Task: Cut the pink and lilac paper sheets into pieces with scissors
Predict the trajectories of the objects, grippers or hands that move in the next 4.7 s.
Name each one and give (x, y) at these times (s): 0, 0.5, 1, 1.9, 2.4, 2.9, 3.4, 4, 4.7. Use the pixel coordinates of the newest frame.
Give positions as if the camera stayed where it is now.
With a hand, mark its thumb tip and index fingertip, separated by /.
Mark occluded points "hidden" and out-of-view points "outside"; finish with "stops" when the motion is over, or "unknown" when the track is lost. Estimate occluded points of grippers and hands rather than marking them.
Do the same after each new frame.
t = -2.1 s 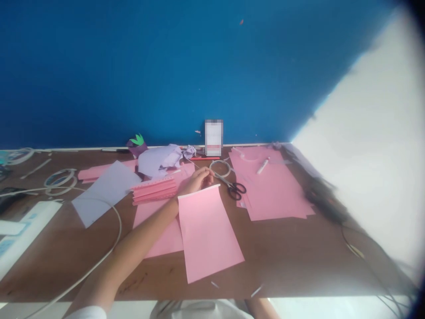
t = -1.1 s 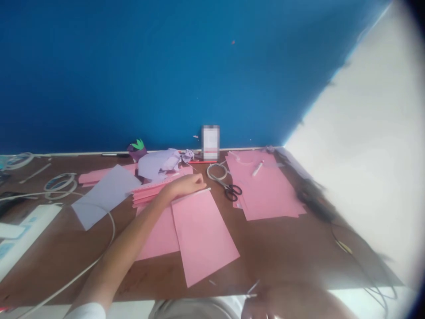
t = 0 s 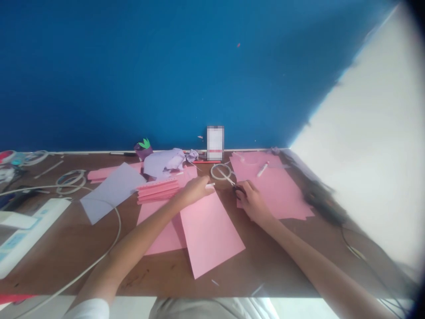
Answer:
pink paper sheet with white taped edge: (211, 230) (218, 223) (219, 219) (219, 219) (220, 220) stops
left hand: (214, 190)/(210, 186) (215, 178)/(217, 181) stops
right hand: (241, 191)/(236, 188) (238, 193)/(233, 184) (235, 197)/(232, 188) (236, 197)/(231, 188) (236, 197)/(229, 190) stops

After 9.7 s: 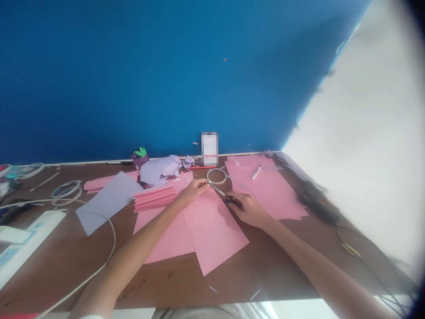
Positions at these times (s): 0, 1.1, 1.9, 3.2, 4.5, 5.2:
black-handled scissors: (226, 197) (226, 196) (226, 196) (226, 197) (231, 190) (233, 187)
left hand: (211, 186)/(214, 188) (210, 185)/(214, 187) (208, 184)/(213, 181) (201, 175)/(203, 174) (197, 172)/(195, 165) (194, 167)/(197, 171)
right hand: (233, 205)/(226, 197) (233, 204)/(227, 197) (233, 203)/(227, 195) (234, 203)/(227, 197) (237, 197)/(232, 190) (238, 195)/(236, 184)

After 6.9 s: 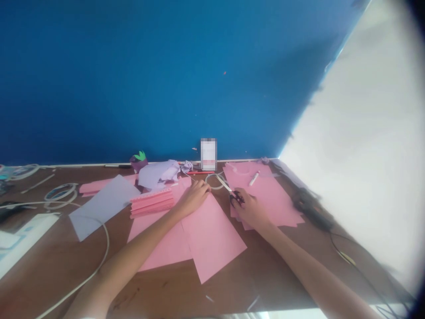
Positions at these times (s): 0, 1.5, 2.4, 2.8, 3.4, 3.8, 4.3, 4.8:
pink paper sheet with white taped edge: (211, 235) (217, 239) (230, 215) (228, 213) (227, 212) (227, 212) (228, 212) (231, 216)
black-handled scissors: (232, 192) (225, 199) hidden hidden hidden hidden hidden hidden
left hand: (208, 193)/(210, 193) (215, 192)/(217, 190) (210, 192)/(213, 186) (206, 187)/(208, 181) (206, 187)/(208, 181) (205, 186)/(207, 181) (204, 185)/(207, 181) (208, 189)/(210, 180)
right hand: (237, 200)/(235, 192) (228, 209)/(222, 200) (245, 193)/(242, 189) (244, 193)/(241, 189) (245, 193)/(242, 189) (244, 194)/(241, 189) (245, 193)/(241, 189) (243, 196)/(238, 196)

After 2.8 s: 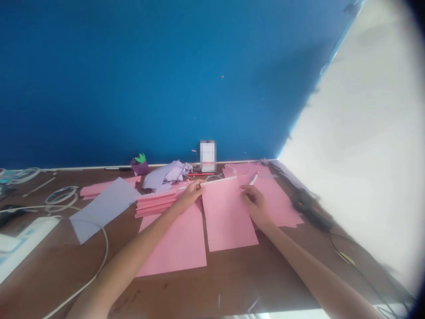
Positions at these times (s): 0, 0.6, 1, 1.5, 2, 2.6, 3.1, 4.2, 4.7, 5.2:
left hand: (206, 189)/(208, 182) (206, 188)/(208, 182) (205, 188)/(207, 183) (204, 186)/(208, 183) (208, 190)/(210, 182) (208, 190)/(207, 190) stops
right hand: (244, 194)/(241, 190) (245, 194)/(241, 190) (244, 194)/(241, 190) (244, 194)/(241, 190) (243, 197)/(238, 197) (242, 199)/(238, 196) (242, 200)/(237, 197) stops

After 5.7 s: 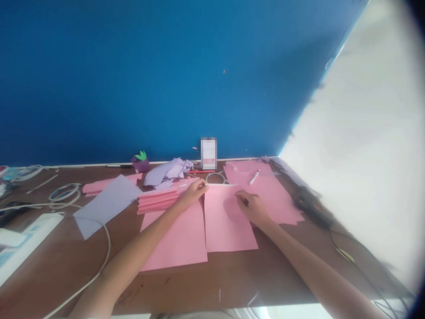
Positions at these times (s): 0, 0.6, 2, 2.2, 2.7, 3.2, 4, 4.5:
right hand: (241, 199)/(236, 197) (241, 199)/(236, 197) (242, 200)/(237, 199) (242, 200)/(236, 198) (242, 201)/(236, 199) (235, 203)/(228, 202) (215, 190)/(211, 190) (215, 187)/(212, 187)

